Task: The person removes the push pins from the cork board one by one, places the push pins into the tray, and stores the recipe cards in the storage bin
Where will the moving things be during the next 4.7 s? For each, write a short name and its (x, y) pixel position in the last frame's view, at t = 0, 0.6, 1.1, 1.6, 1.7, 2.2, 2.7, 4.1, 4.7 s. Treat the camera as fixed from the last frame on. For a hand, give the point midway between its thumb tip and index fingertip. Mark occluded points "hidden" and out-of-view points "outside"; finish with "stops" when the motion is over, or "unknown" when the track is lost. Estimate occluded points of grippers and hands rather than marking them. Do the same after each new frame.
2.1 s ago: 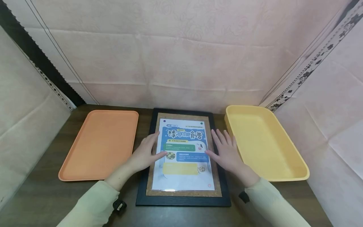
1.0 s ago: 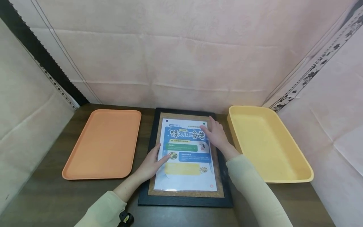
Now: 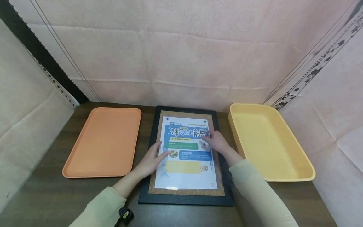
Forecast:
left hand: (164, 146) (165, 120) stops
right hand: (203, 133) (205, 143) (207, 151) (206, 153) (206, 152) (210, 148) stops

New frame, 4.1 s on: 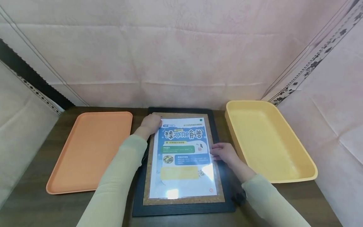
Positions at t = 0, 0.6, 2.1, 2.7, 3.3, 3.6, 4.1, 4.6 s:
left hand: (159, 120) (159, 121) (159, 118) (157, 120) (161, 121) (161, 122) (157, 120) (145, 117)

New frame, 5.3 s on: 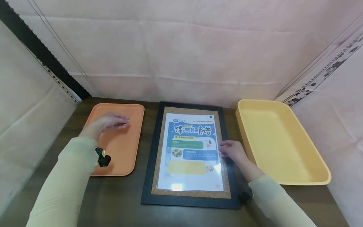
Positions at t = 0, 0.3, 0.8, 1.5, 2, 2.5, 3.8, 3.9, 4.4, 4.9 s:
left hand: (127, 120) (121, 124) (119, 129) (157, 123) (203, 154) (216, 178) (218, 183) (218, 183) (218, 185) (219, 186)

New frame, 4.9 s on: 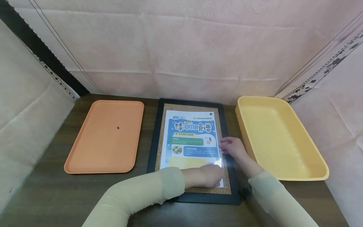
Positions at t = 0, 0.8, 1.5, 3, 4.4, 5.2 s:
pale pink push pin: hidden hidden hidden (164, 127) (113, 130) (112, 134)
left hand: (219, 183) (221, 182) (217, 178) (163, 125) (112, 129) (110, 130)

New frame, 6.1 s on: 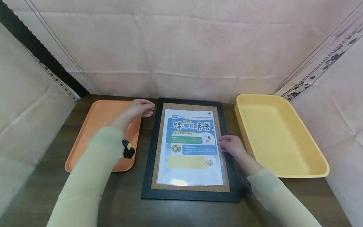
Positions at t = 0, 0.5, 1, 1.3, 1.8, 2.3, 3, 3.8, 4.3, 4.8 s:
left hand: (152, 105) (182, 105) (195, 108) (200, 109) (204, 111) (209, 114) (209, 112) (207, 111) (205, 111) (196, 108)

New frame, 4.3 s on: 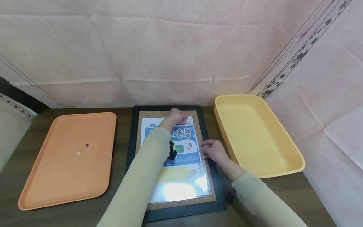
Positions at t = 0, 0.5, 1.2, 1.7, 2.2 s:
left hand: (185, 116) (176, 114) (164, 117) (155, 119) (146, 122)
right hand: (198, 146) (199, 146) (199, 146) (199, 147) (205, 141)

